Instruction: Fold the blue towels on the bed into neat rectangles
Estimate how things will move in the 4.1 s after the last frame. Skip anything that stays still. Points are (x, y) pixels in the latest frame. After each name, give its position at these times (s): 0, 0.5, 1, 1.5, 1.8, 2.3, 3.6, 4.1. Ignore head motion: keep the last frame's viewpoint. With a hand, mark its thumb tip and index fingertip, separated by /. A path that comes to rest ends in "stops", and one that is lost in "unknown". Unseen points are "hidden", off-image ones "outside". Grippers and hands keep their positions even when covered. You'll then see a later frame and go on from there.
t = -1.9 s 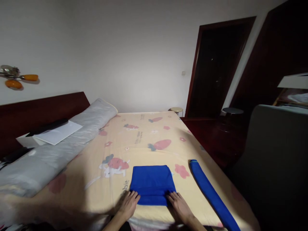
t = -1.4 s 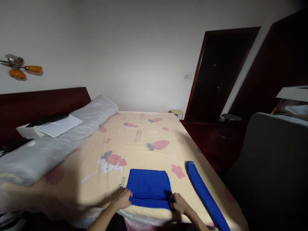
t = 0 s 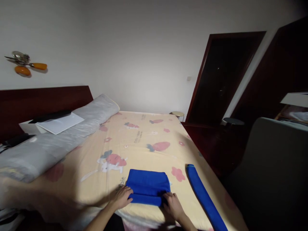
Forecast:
left hand: (132, 199)/(133, 196) (129, 202)/(131, 199) (133, 201)/(141, 196) (131, 198)/(134, 190) (130, 198)/(134, 190) (130, 197)/(133, 194) stops
right hand: (166, 204)/(162, 198) (166, 206)/(165, 200) (162, 209)/(155, 198) (163, 200)/(162, 193) (164, 200)/(163, 194) (165, 200)/(163, 196) stops

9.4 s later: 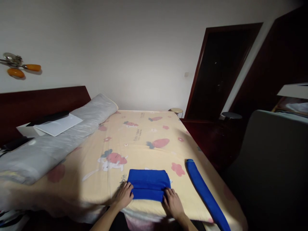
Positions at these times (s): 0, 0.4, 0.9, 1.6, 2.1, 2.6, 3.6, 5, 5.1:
left hand: (131, 193)/(134, 190) (137, 197)/(144, 189) (136, 199)/(145, 191) (135, 201)/(140, 191) (132, 192)/(132, 188) (139, 203)/(144, 192) (134, 199)/(139, 190) (133, 198)/(133, 187) (133, 197)/(132, 187)
right hand: (164, 195)/(163, 191) (162, 195)/(159, 189) (162, 204)/(155, 192) (163, 205)/(158, 195) (165, 196)/(161, 188) (161, 208)/(154, 194) (162, 201)/(156, 191) (162, 203)/(157, 189) (161, 204)/(155, 191)

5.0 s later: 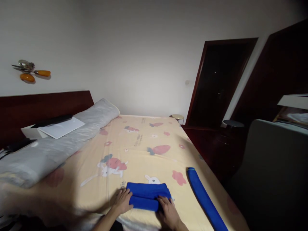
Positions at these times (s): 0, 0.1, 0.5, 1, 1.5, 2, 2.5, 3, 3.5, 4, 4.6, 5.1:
left hand: (132, 206)/(132, 195) (132, 206)/(132, 195) (132, 206)/(132, 195) (132, 209)/(136, 199) stops

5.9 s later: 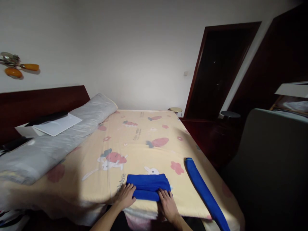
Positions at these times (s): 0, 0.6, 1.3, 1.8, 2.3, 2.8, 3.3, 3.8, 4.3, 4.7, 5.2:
left hand: (134, 198)/(136, 190) (134, 198)/(137, 189) (134, 198)/(136, 189) (134, 198)/(136, 189) (134, 197)/(136, 188) (134, 197)/(136, 189) (134, 198)/(136, 190) (134, 198)/(136, 189) (131, 194)/(134, 189) (132, 196)/(136, 191) (134, 193)/(134, 184)
right hand: (162, 204)/(157, 191) (162, 204)/(157, 191) (161, 204)/(157, 191) (161, 203)/(157, 191) (161, 203)/(157, 192) (161, 203)/(157, 191) (161, 203)/(157, 192) (160, 203)/(157, 191) (165, 194)/(164, 190) (164, 197)/(159, 190) (163, 192)/(163, 185)

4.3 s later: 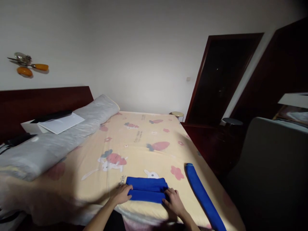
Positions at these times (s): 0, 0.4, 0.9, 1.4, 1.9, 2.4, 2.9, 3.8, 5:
left hand: (130, 197)/(133, 192) (131, 199)/(135, 194) (133, 196)/(134, 186) (144, 214)/(152, 197) (134, 205)/(139, 188) (136, 201)/(140, 191) (132, 192)/(138, 185) (131, 201)/(135, 185) (131, 199)/(135, 187)
right hand: (164, 199)/(163, 195) (163, 202)/(158, 194) (163, 197)/(163, 190) (155, 213)/(150, 196) (161, 208)/(159, 190) (161, 207)/(155, 192) (162, 197)/(157, 186) (165, 203)/(163, 187) (161, 188)/(157, 179)

